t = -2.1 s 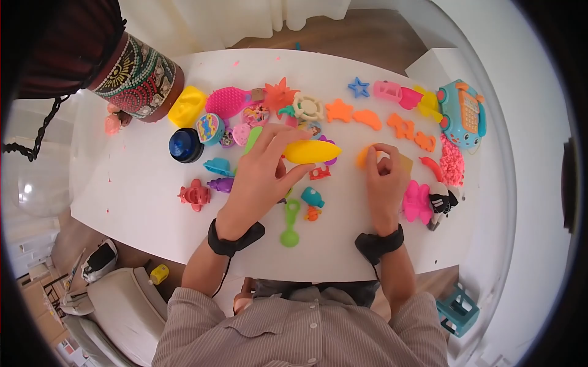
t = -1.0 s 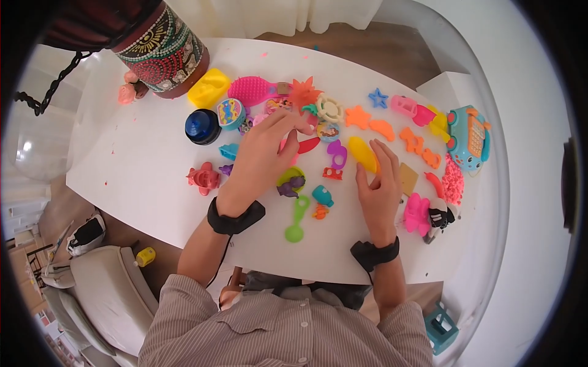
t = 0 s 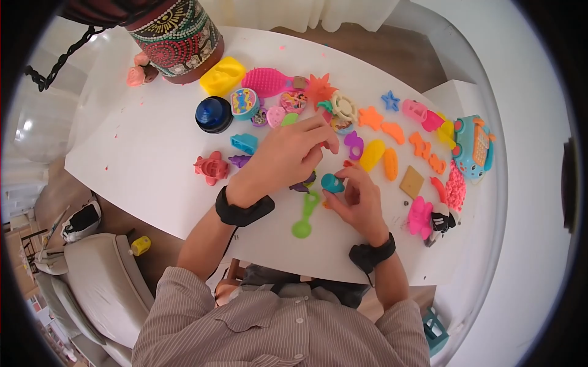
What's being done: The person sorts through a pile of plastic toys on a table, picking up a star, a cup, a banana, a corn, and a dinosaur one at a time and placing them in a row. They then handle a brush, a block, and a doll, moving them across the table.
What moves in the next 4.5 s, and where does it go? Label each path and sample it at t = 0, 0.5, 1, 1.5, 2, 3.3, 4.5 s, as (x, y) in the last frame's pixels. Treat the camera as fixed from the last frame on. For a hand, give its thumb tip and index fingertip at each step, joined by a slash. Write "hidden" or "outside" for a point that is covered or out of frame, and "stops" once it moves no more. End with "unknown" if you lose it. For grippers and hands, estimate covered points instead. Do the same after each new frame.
small teal toy cup: (333, 183) (349, 171) (347, 170) (345, 174) (345, 176) (370, 169) (317, 145)
left hand: (314, 146)/(328, 145) (336, 178)/(347, 156) (336, 177)/(347, 157) (341, 187)/(349, 166) (343, 192)/(347, 167) (329, 171)/(343, 154) (313, 154)/(318, 137)
right hand: (327, 195)/(336, 172) (342, 183)/(351, 160) (352, 182)/(361, 169) (353, 182)/(360, 171) (350, 181)/(352, 174) (369, 169)/(381, 166) (335, 177)/(342, 152)

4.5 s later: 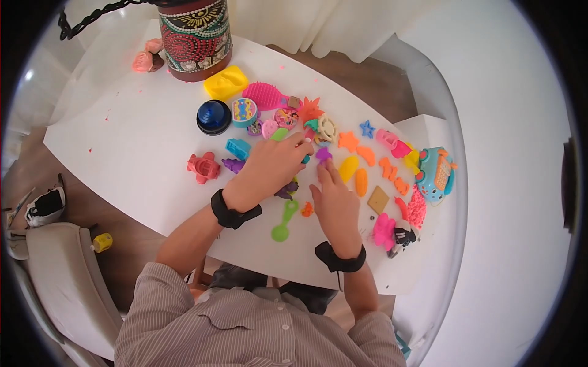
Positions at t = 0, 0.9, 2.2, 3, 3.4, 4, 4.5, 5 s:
small teal toy cup: (305, 159) hidden (282, 136) stops
green toy dinosaur: (311, 124) (307, 136) (290, 115) (254, 89) (239, 70) (240, 70) (245, 76) (247, 77)
cream plastic wheel: (326, 128) (318, 134) (323, 143) (297, 161) stops
left hand: (301, 166)/(307, 152) (288, 145)/(286, 123) (277, 110)/(287, 97) (237, 91)/(246, 80) (237, 80)/(233, 59) (240, 82)/(228, 55) (248, 89)/(233, 57) (255, 88)/(237, 59)
right hand: (315, 188)/(323, 167) (305, 143)/(309, 120) (313, 140)/(309, 123) (287, 148)/(286, 125) (254, 164)/(246, 138) (257, 165)/(247, 140) (285, 143)/(283, 124) (298, 154)/(293, 131)

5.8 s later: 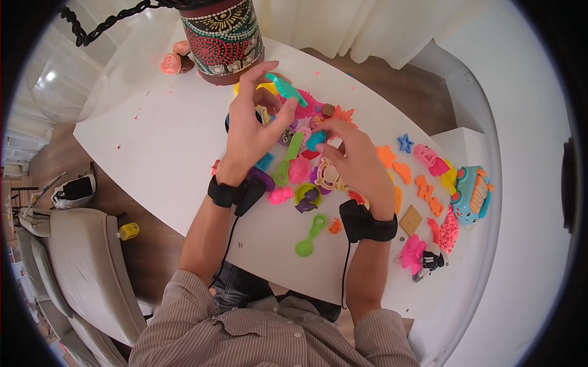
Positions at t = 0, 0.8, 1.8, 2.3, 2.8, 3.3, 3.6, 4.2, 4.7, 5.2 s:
small teal toy cup: (316, 140) (330, 111) (385, 133) (386, 135) (395, 137) (400, 138) (403, 139) (403, 139) (400, 141) (430, 134)
green toy dinosaur: (287, 90) (309, 114) (322, 118) (323, 123) (326, 125) (322, 124) (336, 125) (360, 128) (375, 131) (388, 137)
left hand: (294, 102)/(274, 67) (310, 133)/(312, 84) (314, 133)/(310, 111) (316, 136)/(312, 115) (316, 136)/(315, 119) (314, 138)/(320, 112) (320, 147)/(330, 124) (378, 138)/(387, 128) (356, 130)/(366, 120) (373, 130)/(385, 119)
right hand: (322, 150)/(320, 131) (333, 117)/(334, 98) (385, 139)/(391, 126) (401, 140)/(407, 125) (393, 142)/(394, 131) (406, 131)/(412, 118) (348, 142)/(346, 129) (393, 142)/(399, 127) (401, 145)/(405, 134) (429, 137)/(435, 130)

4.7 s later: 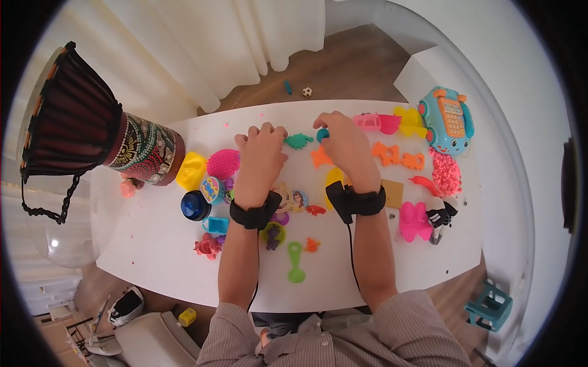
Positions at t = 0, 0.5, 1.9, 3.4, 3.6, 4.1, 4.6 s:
small teal toy cup: (322, 135) (342, 108) (285, 143) stops
green toy dinosaur: (298, 140) (311, 138) stops
cream plastic wheel: (284, 196) (284, 196) (284, 196) (285, 159) (283, 160) (279, 149) (274, 119)
orange-red spiky star: hidden hidden (259, 177) (249, 143) (246, 144) (237, 138) (249, 136)
left hand: (280, 153)/(283, 138) (294, 142)/(297, 125) (247, 172)/(247, 162) (231, 150)/(243, 127) (239, 159)/(244, 130) (235, 148)/(230, 129) (245, 150)/(247, 117)
right hand: (327, 136)/(321, 126) (343, 111)/(346, 100) (278, 182)/(270, 163) (290, 151)/(276, 141) (287, 152)/(272, 142) (275, 144)/(271, 131) (274, 120)/(273, 110)

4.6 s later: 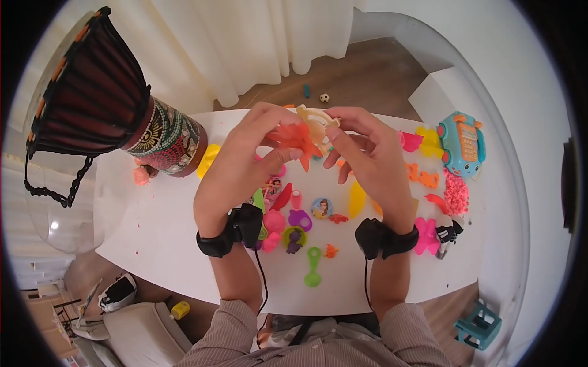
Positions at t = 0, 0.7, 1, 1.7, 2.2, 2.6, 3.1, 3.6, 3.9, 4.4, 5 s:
cream plastic wheel: (316, 127) (312, 131) (304, 134) (313, 133) (285, 157) (293, 170) (293, 174) (291, 166) (289, 161) (300, 156) (301, 154)
orange-red spiky star: (296, 140) (296, 153) (289, 145) (278, 142) (262, 148) (276, 161) (280, 146) (281, 152) (272, 156) (266, 155) (276, 149)
left hand: (291, 155)/(300, 122) (298, 163)/(294, 137) (296, 154)/(293, 124) (279, 155)/(283, 135) (254, 152)/(259, 132) (259, 147)/(265, 135) (260, 135)/(266, 132) (270, 147)/(270, 140) (257, 151)/(256, 142) (252, 154)/(259, 136) (267, 155)/(276, 137)
right hand: (329, 130)/(325, 119) (333, 158)/(323, 125) (328, 164)/(314, 128) (311, 159)/(313, 128) (296, 165)/(293, 151) (302, 171)/(302, 164) (303, 185)/(302, 171) (303, 183)/(299, 168) (291, 189)/(297, 160) (289, 194)/(294, 165) (288, 196)/(282, 181)

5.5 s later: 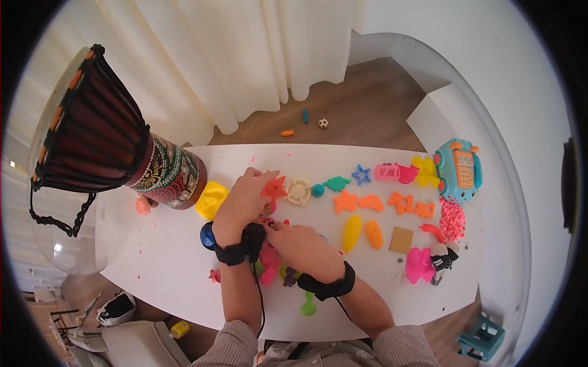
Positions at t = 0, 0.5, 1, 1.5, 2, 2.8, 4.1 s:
pink toy brush: hidden (251, 212) (246, 211) (250, 216) (244, 213) (242, 216) (233, 208)
small brown block: hidden (264, 210) (264, 210) (264, 210) (259, 228) (263, 226) (284, 213)
left hand: (264, 200)/(277, 173) (241, 212)/(248, 188) (237, 215)/(246, 195) (239, 217)/(247, 200) (233, 210)/(239, 193) (229, 207)/(236, 190) (218, 205)/(226, 190)
right hand: (281, 246)/(273, 233) (293, 245)/(288, 230) (278, 229)/(273, 209) (278, 233)/(278, 224) (265, 238)/(267, 227) (267, 235)/(268, 225) (281, 229)/(281, 211)

